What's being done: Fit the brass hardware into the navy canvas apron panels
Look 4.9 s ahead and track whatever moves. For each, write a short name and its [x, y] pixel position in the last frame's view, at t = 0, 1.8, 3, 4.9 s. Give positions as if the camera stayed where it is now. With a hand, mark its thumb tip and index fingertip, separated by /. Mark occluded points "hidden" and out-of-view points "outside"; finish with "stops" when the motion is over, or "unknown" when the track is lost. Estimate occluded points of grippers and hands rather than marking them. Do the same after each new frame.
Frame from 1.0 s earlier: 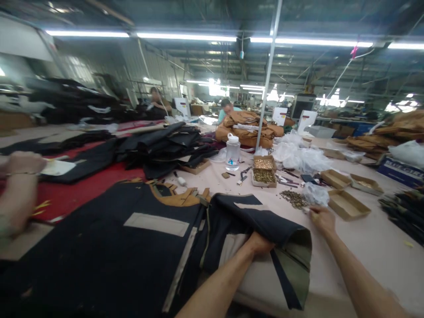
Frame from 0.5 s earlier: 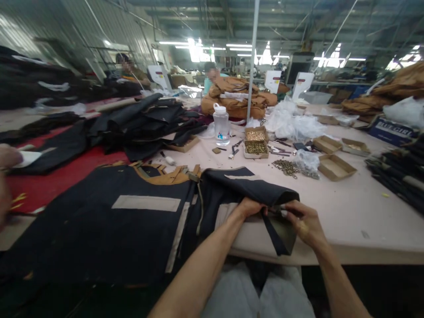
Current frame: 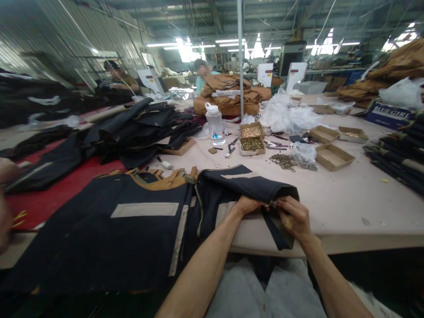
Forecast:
right hand: [281, 208]/[275, 207] [278, 201]/[274, 197] [279, 205]/[273, 200] [288, 211]/[284, 206]

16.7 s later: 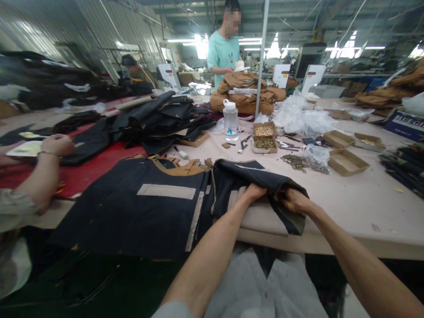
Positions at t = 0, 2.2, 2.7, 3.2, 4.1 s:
right hand: [283, 201]/[275, 196] [288, 205]/[286, 203] [290, 205]/[290, 206] [288, 205]/[290, 206] [292, 202]/[294, 201]

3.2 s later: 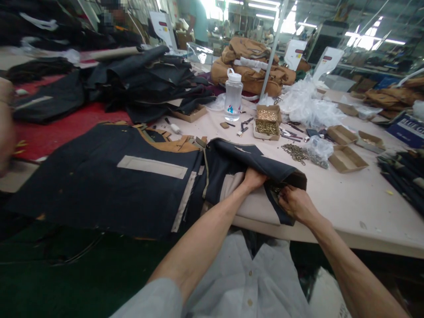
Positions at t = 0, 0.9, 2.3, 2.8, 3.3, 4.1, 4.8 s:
left hand: [271, 169]/[272, 162] [272, 171]/[270, 160] [271, 172]/[270, 161] [271, 171]/[272, 159] [274, 171]/[264, 172] [257, 156]/[258, 165] [246, 154]/[252, 165]

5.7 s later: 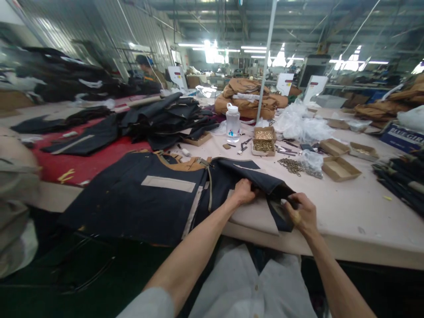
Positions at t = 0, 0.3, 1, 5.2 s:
navy canvas apron panel with olive lining: [253, 179] [257, 176] [255, 203] [241, 197]
left hand: [258, 191]/[257, 186] [255, 184]/[255, 183] [225, 237]/[224, 234] [239, 179]/[239, 176]
right hand: [287, 202]/[289, 197] [293, 182]/[292, 182] [293, 175]/[291, 175] unknown

